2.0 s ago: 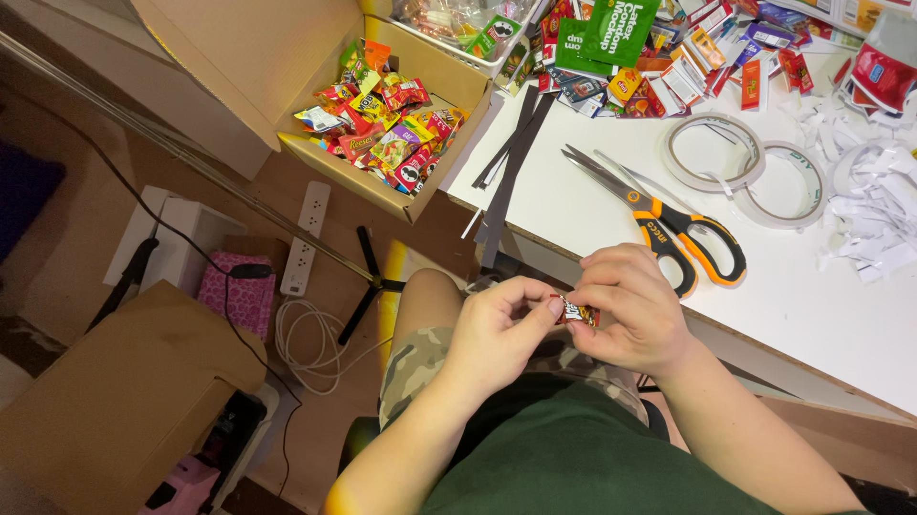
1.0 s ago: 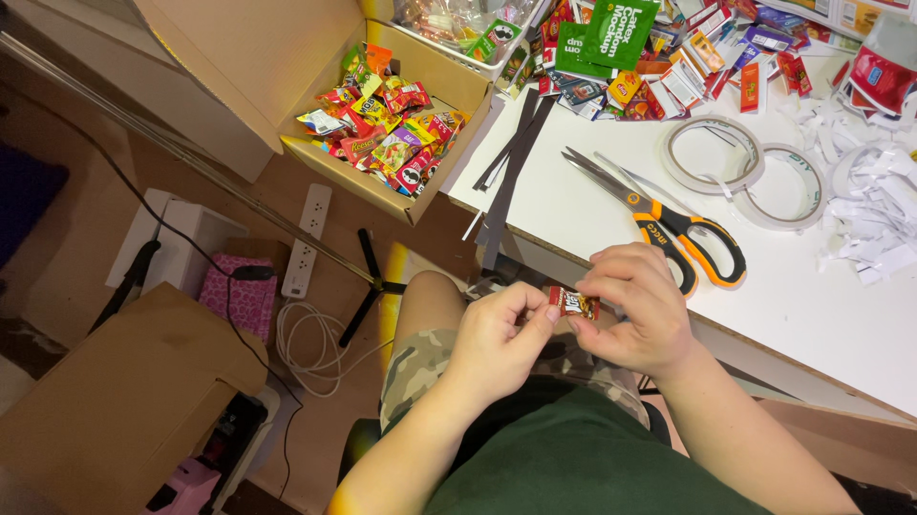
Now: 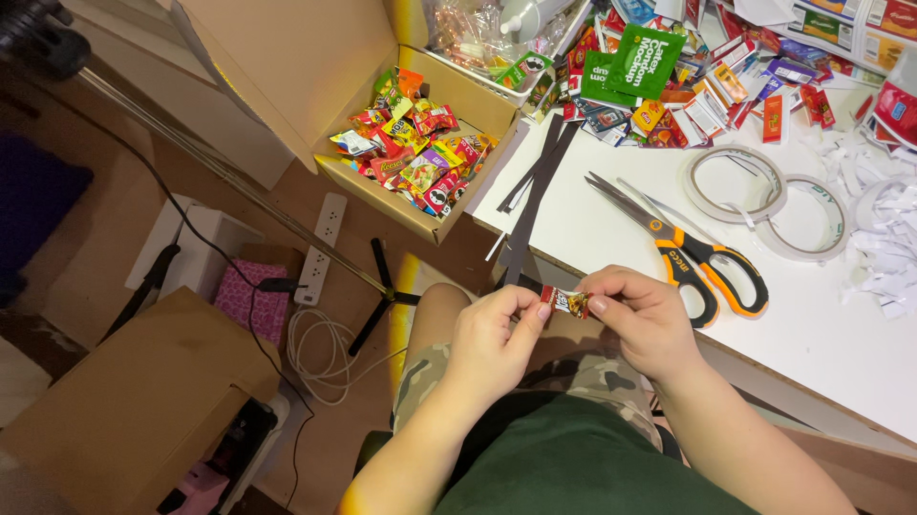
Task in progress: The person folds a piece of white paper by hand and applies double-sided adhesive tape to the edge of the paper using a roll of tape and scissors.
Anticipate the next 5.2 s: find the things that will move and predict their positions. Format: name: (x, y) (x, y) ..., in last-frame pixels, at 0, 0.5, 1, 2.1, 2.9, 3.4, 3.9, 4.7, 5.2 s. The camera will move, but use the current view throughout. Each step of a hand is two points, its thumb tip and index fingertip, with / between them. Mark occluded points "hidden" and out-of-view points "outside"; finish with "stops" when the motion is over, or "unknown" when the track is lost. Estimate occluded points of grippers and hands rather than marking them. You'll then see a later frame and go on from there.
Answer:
small red snack packet: (567, 302) (555, 289) (426, 197) (391, 148) stops
white paper with printed purple side: hidden hidden hidden hidden hidden hidden hidden (589, 272) (572, 258)
orange and black scissors: (675, 248) (675, 248) (675, 248) (675, 248) (675, 248) (675, 248) (675, 248) (667, 238) (662, 232)
bunch of long black strips: (536, 189) (536, 189) (536, 189) (536, 189) (541, 182) (530, 173) (531, 169) (527, 176) (527, 176)
left hand: (543, 304)/(541, 317) (529, 290)/(531, 305) (424, 213)/(424, 222) (370, 183)/(353, 153) (563, 304)/(565, 272) (531, 269)/(530, 241) (531, 281)/(535, 265) (584, 295)/(569, 259) (558, 273)/(557, 274)
right hand: (590, 298)/(585, 302) (582, 288)/(578, 302) (592, 277)/(588, 250) (603, 276)/(595, 259) (682, 144)/(684, 127) (663, 151)/(671, 119) (679, 124)/(682, 122) (598, 258)/(579, 254) (636, 250)/(637, 221)

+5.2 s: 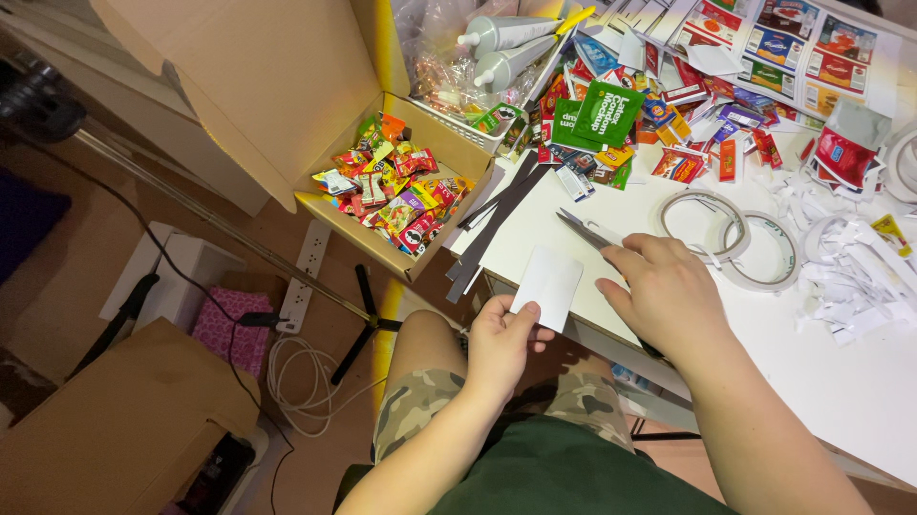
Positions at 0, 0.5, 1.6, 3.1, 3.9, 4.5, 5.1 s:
white paper with printed purple side: (547, 289) (555, 293) (549, 322) (536, 319) (557, 350) (557, 354) (558, 346)
orange and black scissors: (630, 265) (673, 266) (687, 278) stops
left hand: (534, 304)/(534, 304) (535, 319)/(535, 301) (547, 329)/(547, 316) (531, 317)/(523, 294) (524, 333)/(533, 327) (549, 342)/(553, 330) (547, 341)/(552, 329)
right hand: (607, 281)/(608, 254) (666, 276)/(661, 258) (581, 309)/(557, 281) (562, 321)/(561, 299) (578, 324)/(573, 319) (572, 338)/(567, 343) (569, 338)/(566, 329)

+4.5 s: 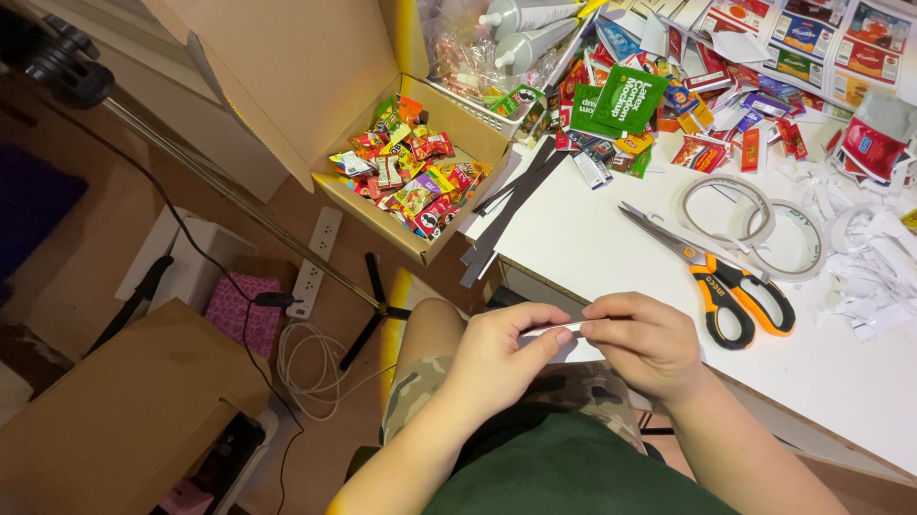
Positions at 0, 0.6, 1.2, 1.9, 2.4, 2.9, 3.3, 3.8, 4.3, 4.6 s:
left hand: (563, 330)/(567, 318) (561, 329)/(567, 317) (560, 330)/(565, 326) (562, 327)/(565, 331) (558, 333)/(562, 334) (550, 337)/(545, 326) (550, 336)/(550, 320) (547, 327)/(552, 324) (565, 328)/(560, 334) (540, 320)/(537, 331)
right hand: (586, 327)/(581, 331) (582, 327)/(581, 317) (587, 328)/(585, 327) (575, 330)/(578, 333) (593, 333)/(593, 334) (586, 334)/(591, 327) (575, 336)/(575, 333) stops

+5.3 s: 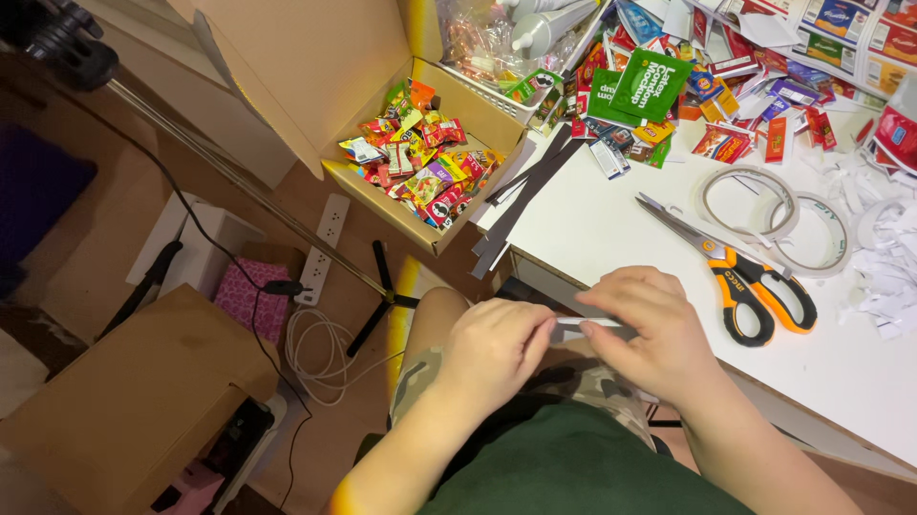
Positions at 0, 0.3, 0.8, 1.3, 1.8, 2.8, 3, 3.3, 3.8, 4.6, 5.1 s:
white paper with printed purple side: (573, 329) (564, 337) (558, 343) (542, 345) (548, 351) (546, 307) (548, 309) (558, 312) (570, 275) (587, 253) (595, 247)
left hand: (549, 320)/(554, 318) (557, 326)/(556, 330) (529, 325)/(531, 333) (513, 323)/(512, 329) (543, 332)/(544, 332) (554, 325)/(537, 292) (547, 316)/(538, 288) (548, 312)/(539, 285) (560, 311)/(558, 282) (578, 294)/(575, 272) (585, 303)/(588, 270)
right hand: (583, 324)/(579, 305) (563, 326)/(566, 330) (599, 319)/(599, 323) (574, 326)/(564, 321) (548, 349)/(543, 344) (582, 318)/(581, 298) (588, 309)/(585, 311) (596, 313)/(587, 325) (636, 273)/(631, 264) (711, 216)/(729, 237) (766, 190)/(753, 186)

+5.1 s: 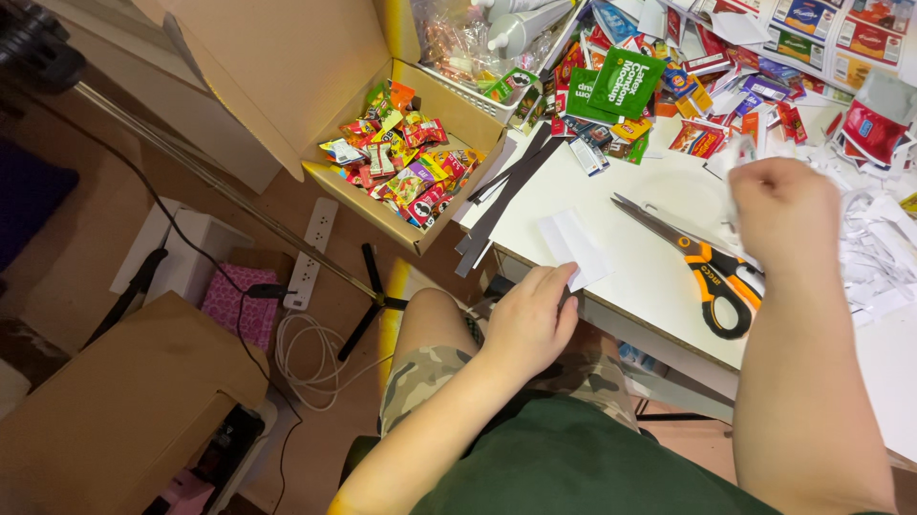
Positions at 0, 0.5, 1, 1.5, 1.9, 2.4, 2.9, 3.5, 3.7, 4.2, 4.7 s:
white paper with printed purple side: (572, 248) (572, 248) (572, 248) (572, 248) (572, 248) (568, 247) (558, 271) (569, 287) (574, 290) (579, 291) (574, 283)
roll of double-sided tape: (741, 193) (783, 183) (671, 260) (669, 266) (705, 275) (685, 253) (672, 259) (697, 301) (701, 300) (695, 307) (710, 315)
left hand: (570, 300)/(572, 267) (572, 297)/(577, 270) (612, 313)/(605, 276) (593, 289)/(584, 276) (581, 280)/(574, 283) (571, 284)/(549, 280) (574, 288)/(573, 284) (582, 314)/(587, 310) (585, 330)/(594, 315) (589, 333)/(589, 306) (588, 321)/(576, 292)
right hand: (743, 185)/(730, 182) (807, 183)/(807, 188) (666, 309)/(675, 281) (597, 302)/(605, 279) (610, 290)/(626, 286) (608, 270)/(627, 253) (603, 296)/(619, 272) (610, 356)/(629, 339) (614, 350)/(632, 333) (607, 347)/(619, 338) (613, 328)/(623, 319)

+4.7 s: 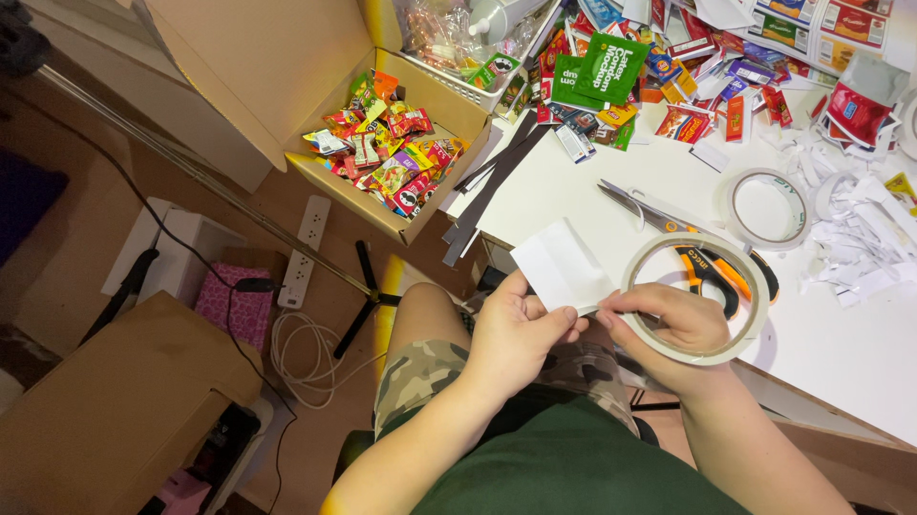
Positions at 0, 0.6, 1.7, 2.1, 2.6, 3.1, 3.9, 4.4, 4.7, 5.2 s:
white paper with printed purple side: (562, 270) (561, 269) (565, 252) (556, 254) (542, 259) (540, 263) (548, 267) (536, 260) (576, 284) (584, 303)
roll of double-sided tape: (695, 298) (700, 285) (680, 275) (654, 279) (643, 285) (662, 298) (684, 328) (694, 308) (705, 286) (710, 298)
left hand: (577, 310)/(566, 281) (575, 309)/(565, 281) (582, 297)/(567, 276) (555, 284)/(571, 301) (571, 295)/(563, 290) (569, 299)/(565, 294) (576, 302)/(576, 309) (565, 303)/(563, 312) (586, 330)/(572, 332) (604, 357)/(584, 339)
right hand: (602, 316)/(612, 306) (606, 298)/(626, 273) (598, 288)/(613, 275) (592, 298)/(602, 281) (582, 299)/(597, 283) (570, 310)/(592, 302) (582, 313)/(604, 339) (597, 308)/(618, 298) (606, 288)/(640, 267) (610, 286)/(640, 280)

